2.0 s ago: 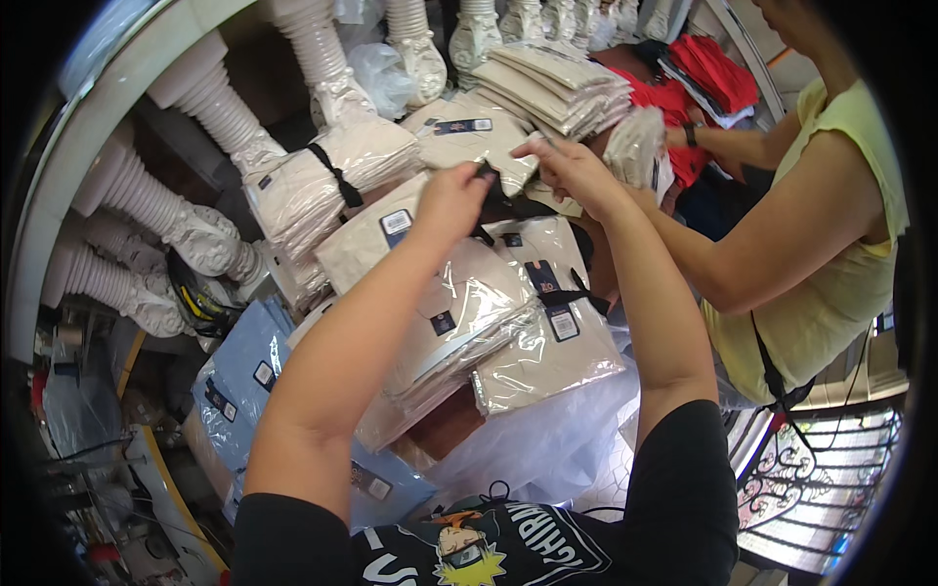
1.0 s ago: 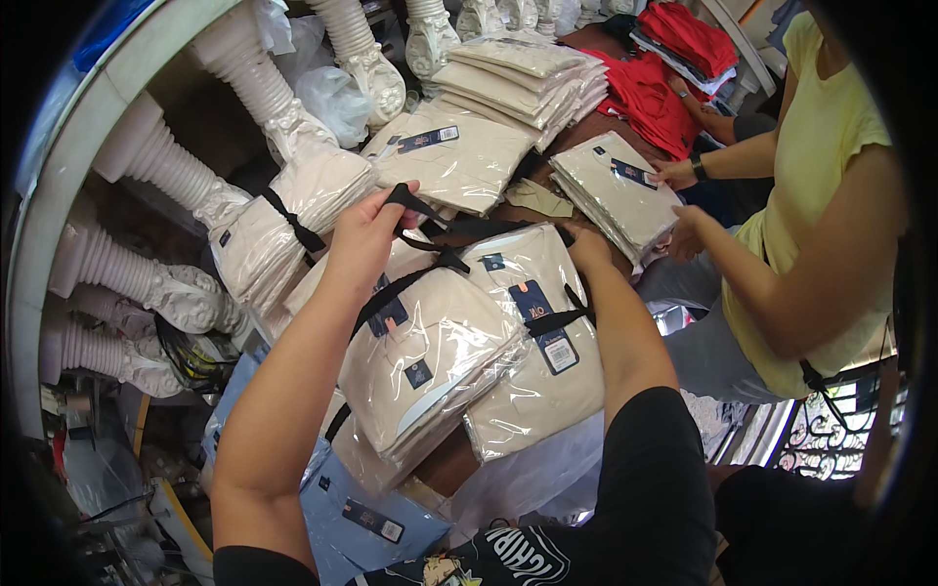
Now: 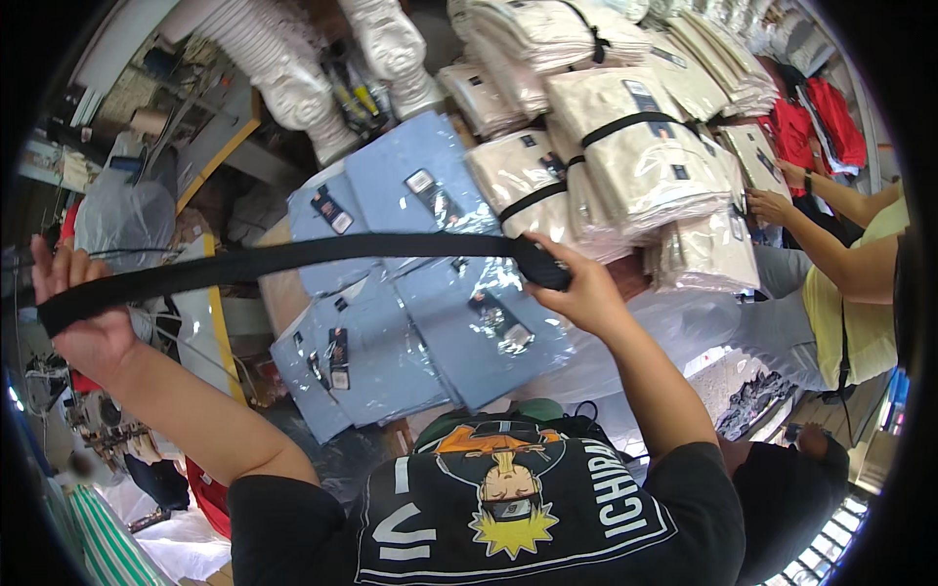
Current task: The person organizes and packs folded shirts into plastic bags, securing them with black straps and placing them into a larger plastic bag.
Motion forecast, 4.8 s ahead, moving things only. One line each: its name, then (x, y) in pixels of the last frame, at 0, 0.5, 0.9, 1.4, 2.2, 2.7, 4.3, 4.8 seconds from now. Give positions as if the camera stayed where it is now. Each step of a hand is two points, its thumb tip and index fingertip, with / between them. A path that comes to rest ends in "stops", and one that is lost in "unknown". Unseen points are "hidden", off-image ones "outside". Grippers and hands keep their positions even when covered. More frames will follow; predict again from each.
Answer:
black strap with its roll: (337, 248) (381, 314) (403, 314) (422, 323) (421, 281) (425, 367) (552, 497) (592, 579)
left hand: (43, 272)/(48, 235) (275, 410)/(272, 405) (324, 393)/(329, 387) (295, 355)/(312, 339) (382, 278)/(403, 232) (283, 254)/(289, 217) (494, 285)/(500, 262) outside/(658, 576)
right hand: (534, 292)/(533, 237) (464, 296)/(487, 254) (468, 286)/(496, 252) (473, 297)/(495, 253) (427, 320)/(436, 304) (524, 484)/(519, 474) unknown

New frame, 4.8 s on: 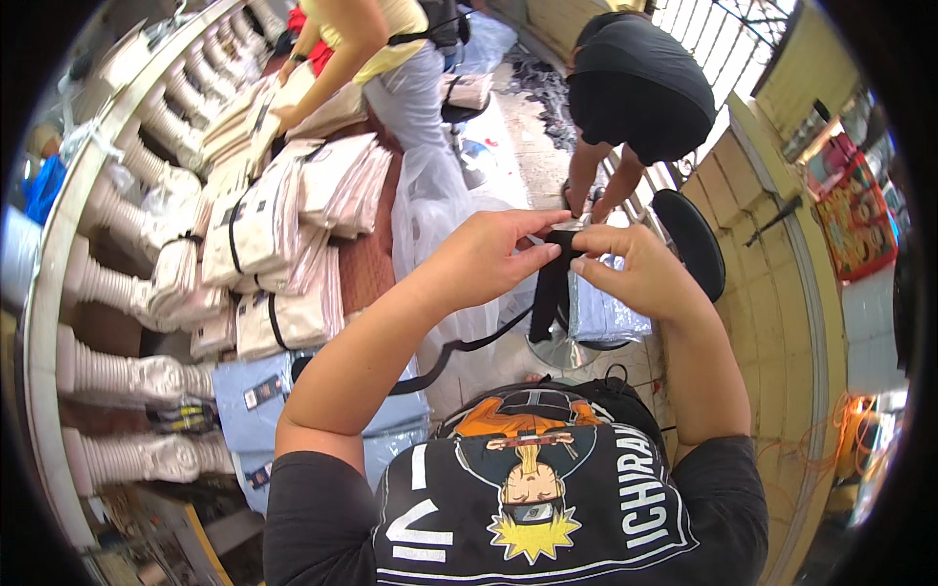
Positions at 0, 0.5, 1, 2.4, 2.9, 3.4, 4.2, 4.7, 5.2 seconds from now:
black strap with its roll: (545, 300) (558, 331) (591, 374) (501, 328) (666, 312) (596, 284) (575, 342) (584, 353) (547, 336)
stack of bagged light blue shirts: (608, 311) (608, 311) (608, 311) (608, 311) (608, 311) (608, 311) (608, 311) (591, 302) (594, 297)
left hand: (565, 264)/(562, 215) (580, 191)/(588, 201) (538, 277)/(538, 275) (310, 393)/(312, 363) (326, 383)/(303, 355) (330, 392)/(300, 360) (555, 280)/(545, 287) (549, 281)/(550, 295) (557, 268)/(568, 278)
right hand: (581, 269)/(572, 248) (658, 242)/(633, 192) (707, 320)/(701, 309) (802, 152)/(802, 135) unknown

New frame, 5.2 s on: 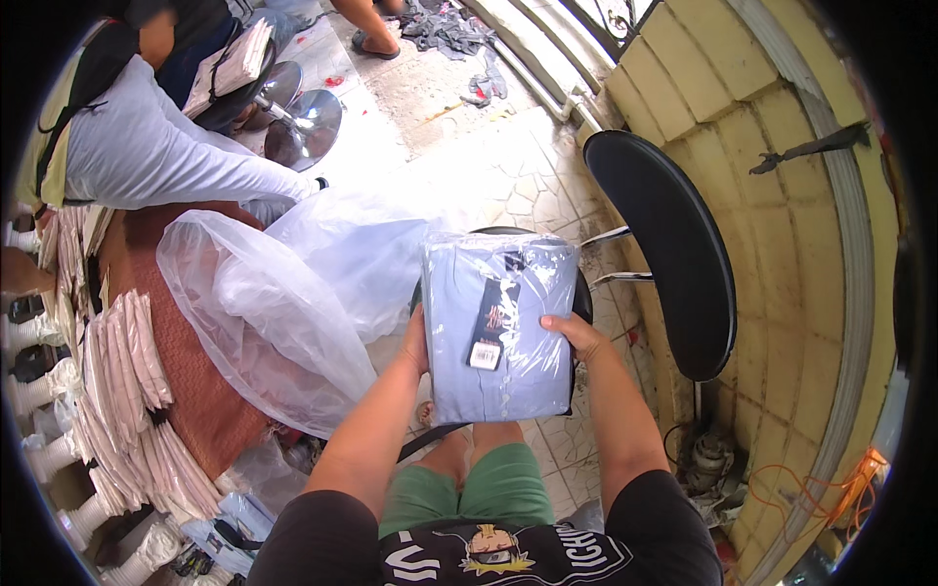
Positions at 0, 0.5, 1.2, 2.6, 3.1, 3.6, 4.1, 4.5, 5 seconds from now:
black strap with its roll: (425, 438) (388, 453) (424, 433) (495, 422) (506, 470) (532, 428) (510, 391) (515, 374) (511, 371)
stack of bagged light blue shirts: (498, 325) (508, 358) (514, 326) (506, 321) (506, 321) (506, 321) (506, 321) (505, 317) (505, 330)
left hand: (426, 297)/(454, 297) (454, 286)/(482, 291) (438, 281)/(447, 302) (402, 326)/(397, 327) (364, 360)/(360, 359) (544, 341)/(559, 329) (538, 340)/(552, 331) (541, 338)/(560, 340) (560, 337)/(565, 331)
right hand: (543, 321)/(530, 313) (560, 341)/(536, 331) (560, 320)/(551, 316) (593, 343)/(596, 346) (613, 364)/(616, 367) (614, 347)/(602, 354) (538, 334)/(539, 324) (503, 242)/(506, 236) (593, 336)/(601, 326)

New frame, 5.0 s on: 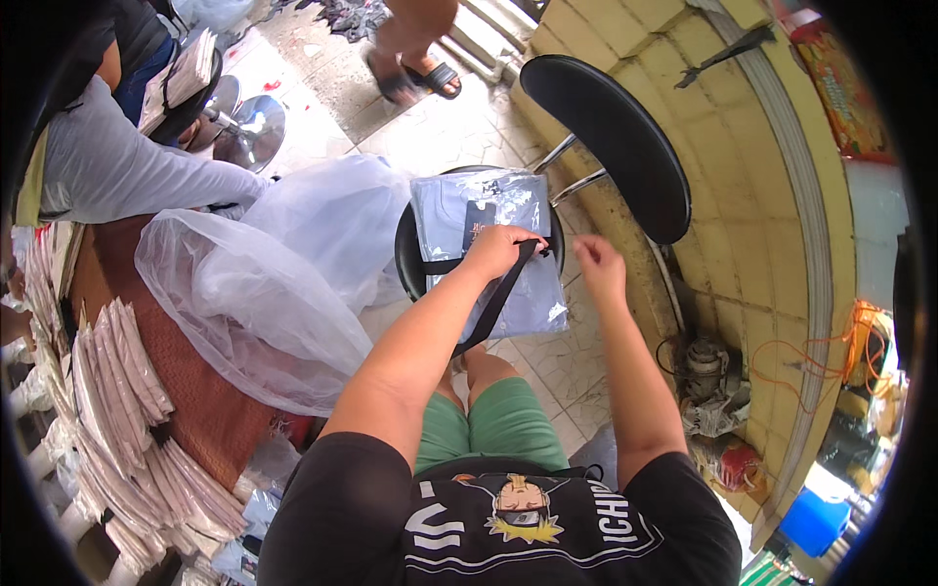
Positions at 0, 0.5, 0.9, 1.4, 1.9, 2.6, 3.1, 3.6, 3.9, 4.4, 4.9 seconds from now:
black strap with its roll: (503, 290) (504, 293) (462, 249) (500, 303) (492, 254) (519, 272) (504, 274) stops
left hand: (540, 247)/(543, 243) (532, 251)/(539, 243) (525, 266)/(533, 262) (521, 266)/(536, 264) (461, 240)/(459, 240) (422, 246)/(414, 251) (414, 283)/(405, 285) (456, 200)/(441, 173) (449, 196)/(435, 178) (490, 254)/(501, 236) (507, 266)/(511, 258)
right hand: (569, 242)/(573, 234) (556, 239)/(552, 239) (538, 237)/(542, 238) (546, 282)/(543, 294) (551, 289)/(549, 300) (548, 281)/(544, 285) (538, 271)/(537, 273) (543, 267)/(545, 267) (544, 269)/(544, 273) (544, 270)/(543, 274) (542, 265)/(537, 263)

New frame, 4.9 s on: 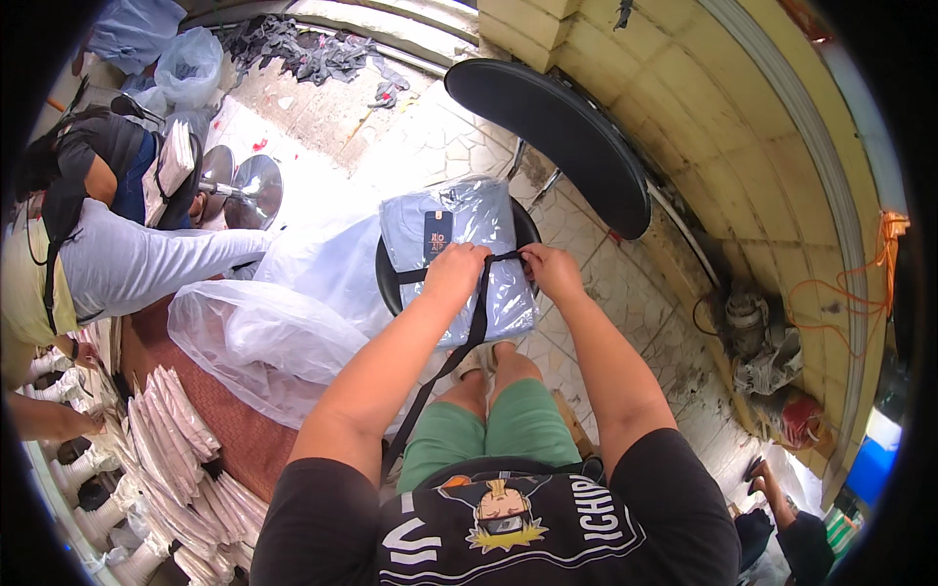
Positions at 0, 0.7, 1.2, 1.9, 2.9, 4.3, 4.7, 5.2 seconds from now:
black strap with its roll: (485, 267) (465, 274) (471, 275) (479, 270) (509, 261) (508, 263) (512, 259) (517, 263)
left hand: (482, 266)/(485, 258) (456, 279)/(454, 272) (466, 278)/(466, 271) (471, 274)/(460, 279) (503, 267)/(509, 256) (507, 256)/(508, 245) (509, 264)/(510, 244) (506, 258)/(518, 243)
right hand: (525, 255)/(521, 253) (534, 262)/(530, 264) (536, 238)/(532, 250) (537, 243)/(530, 252) (528, 241)/(523, 250) (509, 282)/(510, 280) (523, 262)/(521, 257) (519, 271)/(516, 267)

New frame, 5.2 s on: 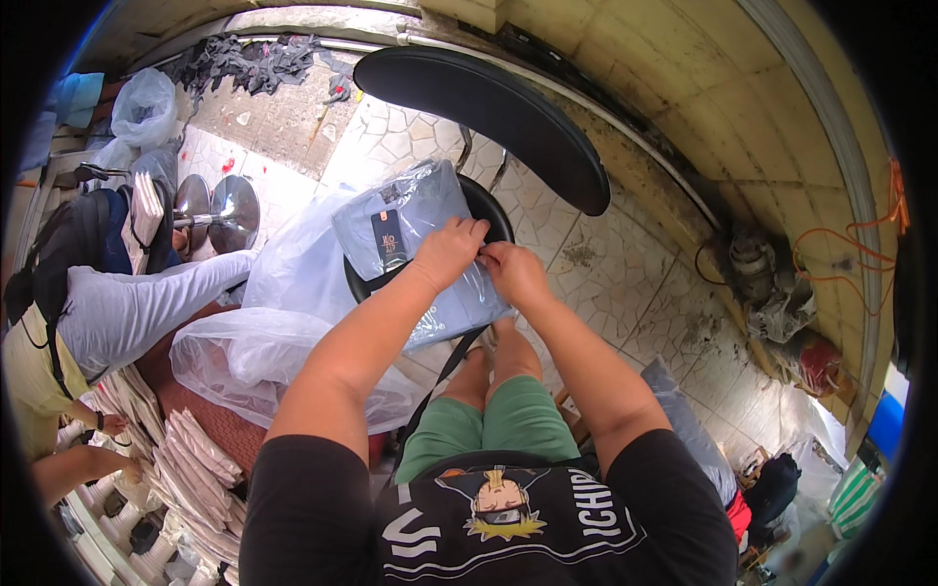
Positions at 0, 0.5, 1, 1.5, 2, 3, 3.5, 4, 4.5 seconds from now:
black strap with its roll: (481, 252) (480, 245) (478, 243) (475, 239) (468, 238) (423, 260) (423, 260) (423, 260) (452, 238)
left hand: (472, 245)/(482, 227) (466, 236)/(477, 228) (468, 237)/(470, 232) (463, 240)/(460, 226) (453, 223)/(451, 220) (347, 232)/(330, 224) (428, 167)/(409, 178) (418, 181)/(392, 180) (448, 170)/(425, 159)
right hand: (487, 258)/(484, 254) (487, 254)/(484, 247) (490, 253)/(486, 248) (498, 250)/(492, 246) (503, 254)/(498, 253) (509, 318)/(523, 318) (461, 318)/(462, 324) (483, 337)/(498, 337) (489, 229)/(479, 218)

